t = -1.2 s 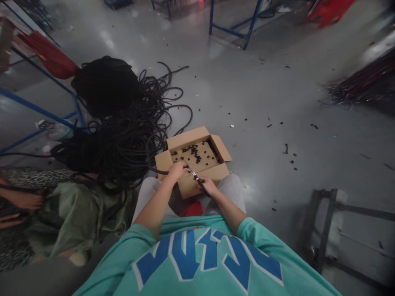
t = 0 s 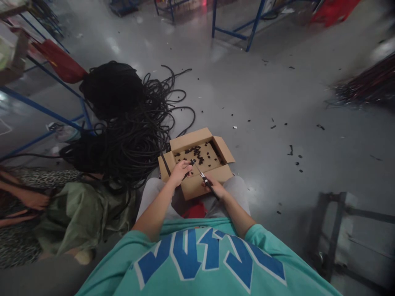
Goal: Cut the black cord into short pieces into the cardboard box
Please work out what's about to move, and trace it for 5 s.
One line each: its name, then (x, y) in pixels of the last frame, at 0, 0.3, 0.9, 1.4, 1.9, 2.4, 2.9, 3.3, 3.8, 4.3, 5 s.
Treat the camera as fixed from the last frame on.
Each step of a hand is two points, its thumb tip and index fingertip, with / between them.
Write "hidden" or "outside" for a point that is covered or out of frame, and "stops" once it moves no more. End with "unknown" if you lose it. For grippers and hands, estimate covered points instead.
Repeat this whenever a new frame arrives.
black-handled scissors: (203, 176) (202, 177) (201, 177) (200, 177) (201, 177) (199, 177) (199, 177) (198, 177) (202, 174) (208, 169) (210, 190)
long black cord: (167, 168) (168, 170) (167, 170) (167, 170) (166, 170) (165, 171) (164, 175) (162, 175) (162, 174) (167, 170) (164, 174)
left hand: (194, 166)/(191, 164) (196, 170)/(193, 169) (195, 170)/(193, 170) (195, 169)/(192, 169) (196, 170)/(193, 172) (194, 170)/(192, 172) (195, 172)/(193, 173) (193, 171)/(191, 173) (190, 169)/(189, 167) (195, 170)/(195, 168) (195, 174)/(193, 174)

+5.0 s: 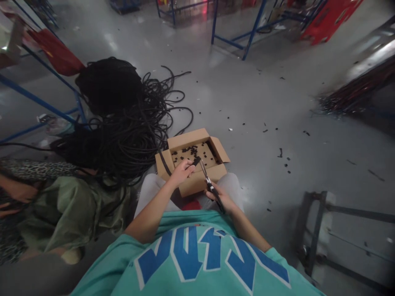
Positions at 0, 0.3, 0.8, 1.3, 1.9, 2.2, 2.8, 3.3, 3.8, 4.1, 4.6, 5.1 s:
black-handled scissors: (209, 182) (207, 182) (204, 182) (203, 181) (200, 177) (197, 173) (198, 172) (203, 171) (200, 175) stops
left hand: (196, 166)/(194, 166) (196, 170)/(196, 169) (195, 172)/(196, 172) (195, 171)/(196, 171) (192, 171)/(191, 171) (191, 169)/(190, 167) (192, 166)/(190, 164) (191, 161)/(190, 156) (195, 166)/(192, 166) (196, 167)/(194, 168) (194, 166)/(193, 167) (192, 169)/(192, 170)
right hand: (206, 193)/(203, 180) (205, 195)/(203, 180) (201, 195)/(200, 178) (201, 194)/(198, 182) (201, 191)/(196, 179) (197, 184)/(193, 175) (197, 181)/(195, 174) (202, 183)/(199, 171) (200, 187)/(198, 172) (201, 186)/(197, 173) (200, 187)/(196, 175) (198, 187)/(194, 175)

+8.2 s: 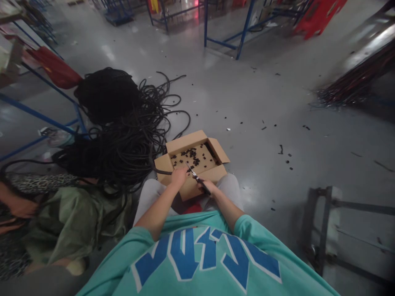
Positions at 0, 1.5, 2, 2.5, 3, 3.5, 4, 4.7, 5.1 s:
black-handled scissors: (195, 175) (188, 180) (188, 177) (190, 177) (192, 175) (197, 170) (194, 175) stops
long black cord: (164, 172) (157, 182) (154, 180) (156, 178) (158, 177) stops
left hand: (189, 173)/(189, 171) (183, 177)/(181, 176) (179, 170)/(178, 168) (182, 171)/(180, 169) (184, 173)/(183, 170) (183, 170)/(184, 168) (184, 167)/(184, 165) (187, 172)/(184, 170) (188, 172)/(186, 171)
right hand: (196, 186)/(193, 177) (190, 189)/(187, 183) (191, 188)/(186, 180) (192, 187)/(188, 178) (194, 184)/(191, 177) (195, 180)/(193, 172) (196, 188)/(191, 176) stops

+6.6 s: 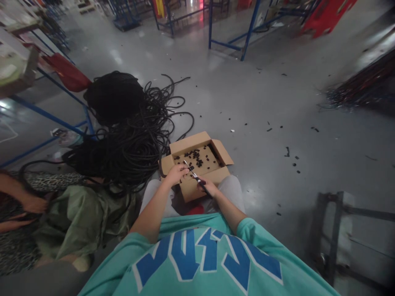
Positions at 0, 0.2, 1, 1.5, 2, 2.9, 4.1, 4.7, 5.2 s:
long black cord: (162, 173) (163, 171) (166, 165) (164, 169) (165, 168) (166, 170) (163, 169) (166, 165) (165, 168)
left hand: (189, 170)/(188, 172) (188, 169)/(189, 172) (183, 166)/(183, 165) (187, 167)/(187, 166) (190, 170)/(189, 168) (192, 170)/(191, 171) (189, 172)/(189, 170) (188, 168)/(188, 163) (191, 171)/(189, 168)

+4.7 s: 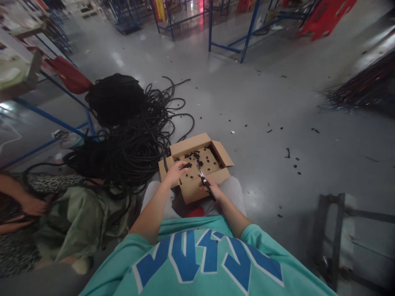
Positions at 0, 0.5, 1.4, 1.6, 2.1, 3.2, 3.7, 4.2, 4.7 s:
long black cord: (166, 166) (165, 169) (164, 171) (162, 173) (163, 170) stops
left hand: (188, 169)/(188, 165) (191, 172)/(189, 170) (189, 171)/(191, 169) (189, 172)/(190, 170) (190, 172)/(188, 178) (191, 174)/(188, 178) (190, 173)/(189, 176) (191, 173)/(191, 172) (191, 172)/(191, 169)

